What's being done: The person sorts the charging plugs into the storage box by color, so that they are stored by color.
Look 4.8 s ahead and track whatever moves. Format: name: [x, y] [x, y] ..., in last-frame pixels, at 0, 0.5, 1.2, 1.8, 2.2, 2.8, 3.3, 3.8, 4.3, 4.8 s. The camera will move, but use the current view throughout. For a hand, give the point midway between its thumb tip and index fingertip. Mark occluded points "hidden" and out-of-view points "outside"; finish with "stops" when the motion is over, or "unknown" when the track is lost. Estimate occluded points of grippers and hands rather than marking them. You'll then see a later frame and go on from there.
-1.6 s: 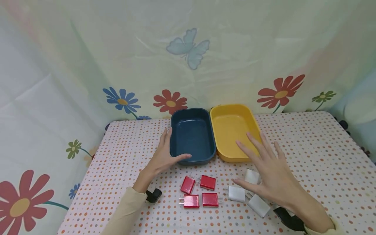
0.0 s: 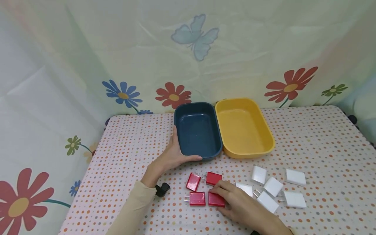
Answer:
red charging plug: [216, 199] [218, 200] [211, 142] [202, 141] [202, 142] [204, 143] stops
right hand: [221, 204] [221, 203] [216, 146] [208, 143] [209, 144] [211, 143] [204, 155] [203, 190] [202, 204] [203, 205]

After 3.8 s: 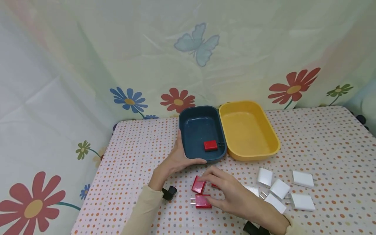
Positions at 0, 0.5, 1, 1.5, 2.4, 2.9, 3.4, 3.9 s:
red charging plug: [203, 202] [203, 202] [203, 204] [203, 206] [200, 137] [196, 138] [195, 144] [193, 146]
right hand: [208, 192] [207, 206] [208, 207] [209, 208] [207, 140] [203, 140] [201, 145] [201, 146]

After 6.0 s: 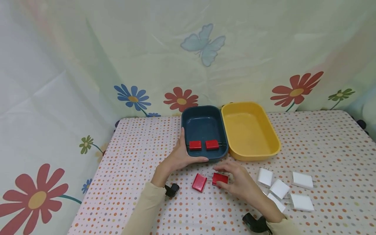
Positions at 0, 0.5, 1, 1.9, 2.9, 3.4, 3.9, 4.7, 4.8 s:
red charging plug: [220, 180] [220, 180] [222, 181] [200, 129] [195, 132] stops
right hand: [222, 177] [223, 180] [225, 182] [205, 131] [200, 132] [199, 133] [198, 133] [199, 134] [202, 140]

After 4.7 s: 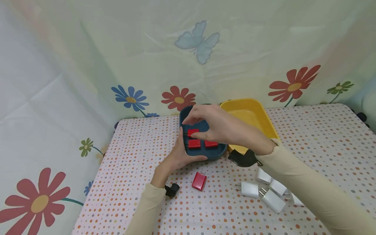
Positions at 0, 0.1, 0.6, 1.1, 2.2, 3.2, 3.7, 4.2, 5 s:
red charging plug: [199, 181] [199, 181] [199, 181] [199, 182] [202, 186] [207, 142] [202, 121] [203, 126] [205, 131]
right hand: [197, 132] [199, 139] [204, 178] [205, 186] [208, 190] [211, 149] [207, 124] [210, 130] [213, 131]

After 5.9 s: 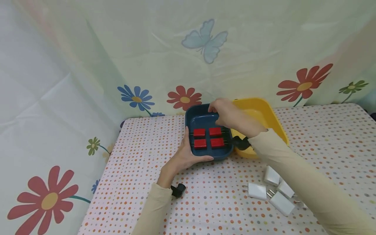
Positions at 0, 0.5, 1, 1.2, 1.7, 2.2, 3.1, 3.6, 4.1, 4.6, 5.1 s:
white charging plug: [257, 191] [257, 191] [257, 191] [257, 190] [257, 191] [257, 191] [249, 140] [245, 141] stops
right hand: [221, 118] [242, 147] [258, 191] [259, 192] [258, 192] [258, 191] [252, 142] [250, 143] [249, 144] [249, 144] [251, 140]

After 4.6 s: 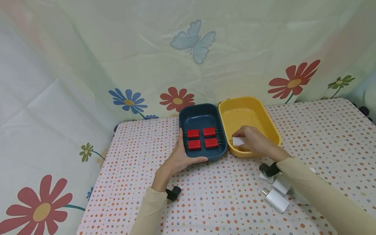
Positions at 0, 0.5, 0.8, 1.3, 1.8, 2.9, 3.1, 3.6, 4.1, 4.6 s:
white charging plug: [277, 200] [277, 200] [277, 200] [277, 200] [277, 201] [267, 201] [267, 201] [267, 202] [268, 155] [243, 110]
right hand: [243, 142] [244, 138] [254, 144] [277, 196] [283, 205] [274, 202] [271, 201] [270, 202] [273, 155] [249, 112]

